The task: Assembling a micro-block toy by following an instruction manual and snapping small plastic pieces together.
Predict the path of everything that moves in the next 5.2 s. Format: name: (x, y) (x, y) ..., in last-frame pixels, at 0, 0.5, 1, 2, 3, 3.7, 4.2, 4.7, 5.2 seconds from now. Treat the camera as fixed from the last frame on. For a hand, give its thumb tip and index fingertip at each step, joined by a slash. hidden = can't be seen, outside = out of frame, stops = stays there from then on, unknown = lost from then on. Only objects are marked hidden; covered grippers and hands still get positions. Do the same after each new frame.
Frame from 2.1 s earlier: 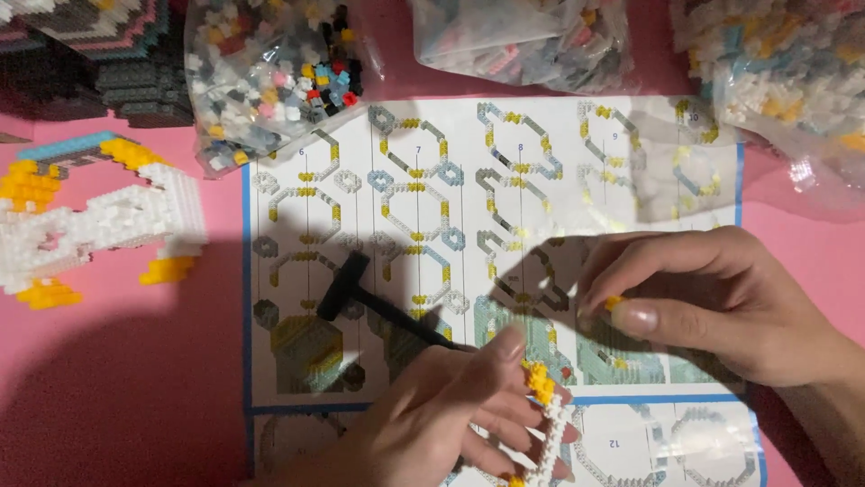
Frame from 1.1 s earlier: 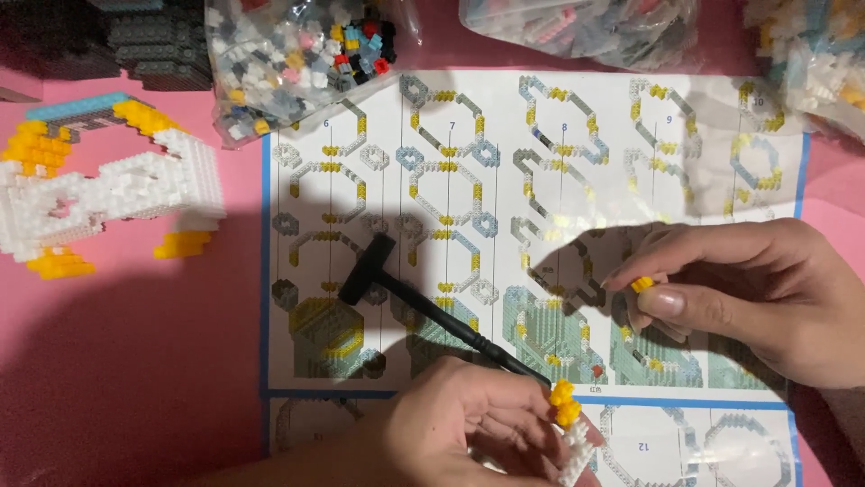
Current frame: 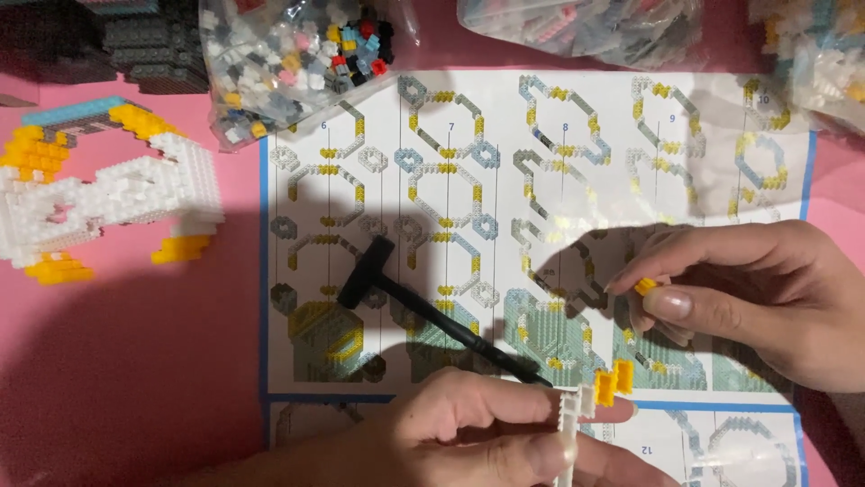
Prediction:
white and yellow curved block assembly: (568, 440) (585, 453) (580, 451) (572, 449) (535, 454) (534, 418) (512, 428) (504, 419) (496, 384)
small yellow micro-block: (645, 285) (645, 287) (644, 287) (636, 304) outside (644, 432) (611, 461) (606, 457) (632, 351)
left hand: (564, 450)/(631, 431) (564, 479)/(624, 461) unknown
right hand: (654, 302)/(617, 285) (654, 301)/(615, 285) (655, 305)/(618, 289) (647, 322)/(611, 300) outside (641, 440)/(624, 424) (614, 469)/(606, 432) (618, 466)/(594, 437) (638, 372)/(631, 349)

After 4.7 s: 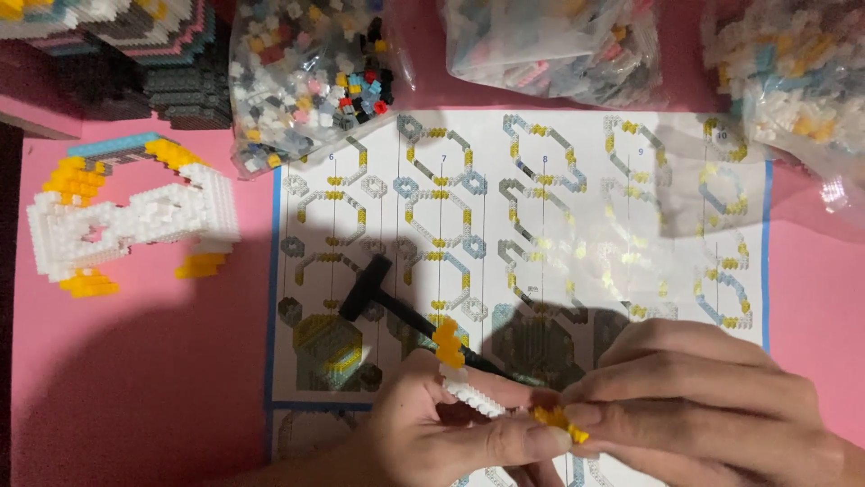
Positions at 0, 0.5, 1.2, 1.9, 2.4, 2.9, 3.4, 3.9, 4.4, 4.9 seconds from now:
white and yellow curved block assembly: (489, 406) (483, 376) (466, 355) (466, 369) (465, 367) (467, 367) (466, 369) (468, 379) (463, 371) (464, 366)
small yellow micro-block: (577, 434) (606, 347) (571, 356) (558, 363) (558, 370) stops
left hand: (553, 433)/(582, 420) (531, 404)/(566, 374) (522, 366)/(549, 369) (523, 389)/(539, 386) (524, 383)/(547, 387) (529, 384)/(551, 397) (526, 381)/(548, 397) (523, 387)/(539, 380) (521, 382)/(538, 380) (522, 375)/(545, 381)
right hand: (587, 441)/(567, 417) (612, 366)/(606, 345) (591, 364)/(566, 357) (579, 369)/(558, 383) (577, 377)/(557, 377) (578, 373)/(562, 380) (579, 379)/(561, 380) (580, 381)/(557, 376) (582, 379)/(556, 374) (576, 368)/(553, 378)

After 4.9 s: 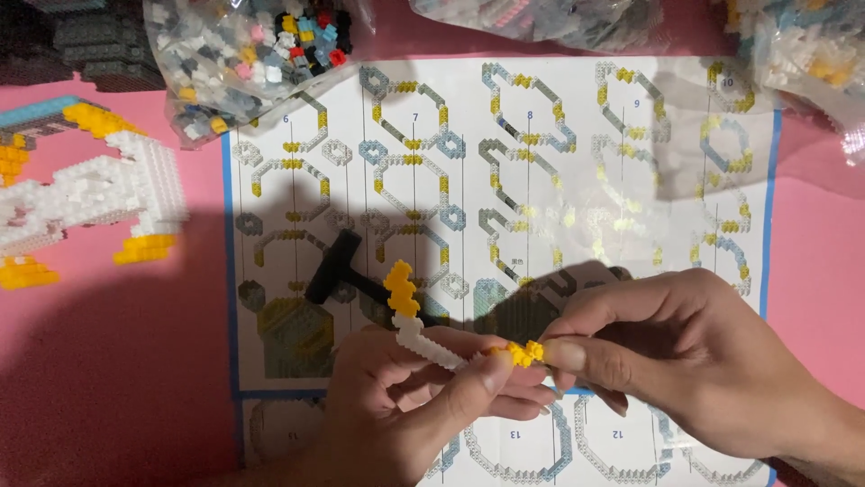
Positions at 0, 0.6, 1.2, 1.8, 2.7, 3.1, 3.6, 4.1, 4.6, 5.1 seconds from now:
white and yellow curved block assembly: (435, 352) (437, 354) (437, 350) (438, 353) (446, 370) (434, 349) (436, 343) (436, 344) (436, 347) (436, 357)
left hand: (499, 360)/(525, 365) (500, 366)/(522, 367) (499, 356)/(528, 364) (506, 354)/(535, 367) (513, 364)/(532, 374) (507, 348)/(539, 355) (504, 346)/(538, 362) (504, 344)/(537, 360) (505, 346)/(533, 357) (510, 352)/(540, 351)

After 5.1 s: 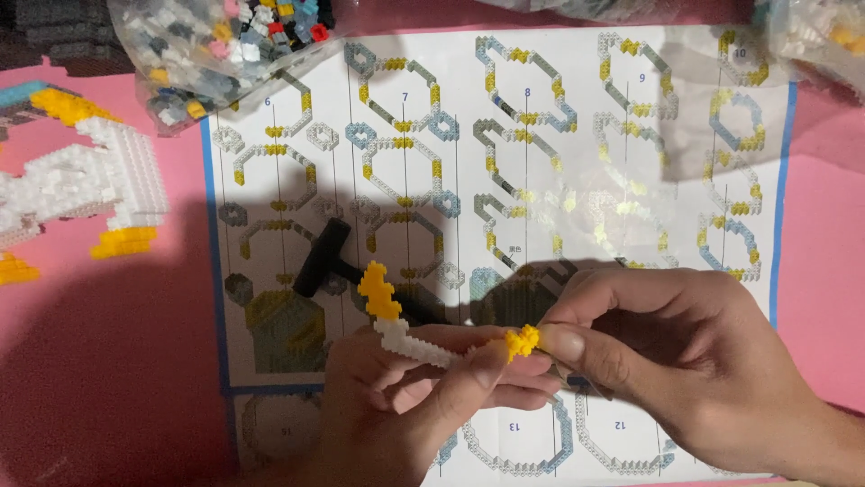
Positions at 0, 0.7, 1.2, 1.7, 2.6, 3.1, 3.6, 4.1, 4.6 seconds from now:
white and yellow curved block assembly: (426, 353) (441, 378) (497, 412) (573, 441) (561, 418) (557, 405) (556, 405) (556, 408) (556, 417)
small yellow micro-block: (530, 335) (551, 355) (617, 365) (597, 338) (535, 313) (512, 309) (516, 314) (517, 318) (524, 331)
left hand: (503, 347)/(536, 344) (509, 385)/(505, 373) (554, 440)/(525, 383) outside/(561, 415) (539, 468)/(557, 411) (553, 435)/(551, 432) (538, 447)/(560, 415) (536, 463)/(558, 425) (525, 473)/(552, 435)
right hand: (559, 342)/(537, 354) (558, 370)/(542, 365) (614, 382)/(602, 375) (592, 350)/(600, 370) (560, 363)/(570, 386) (576, 366)/(549, 332) (585, 352)/(565, 347) (588, 375)/(559, 330) (573, 375)/(559, 329)

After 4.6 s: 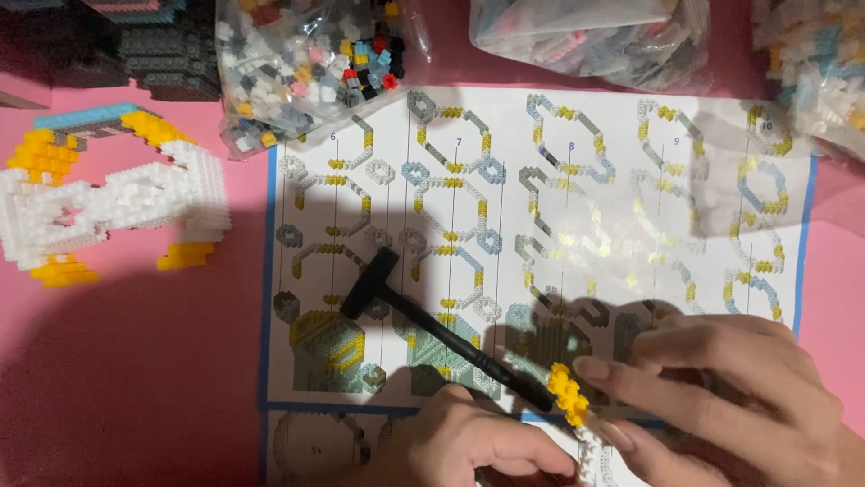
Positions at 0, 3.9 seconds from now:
white and yellow curved block assembly: (589, 460) (478, 365)
small yellow micro-block: (558, 372) (590, 377)
left hand: outside/(580, 477) (538, 316)/(565, 326)
right hand: (607, 420)/(594, 373) (675, 458)/(653, 427)

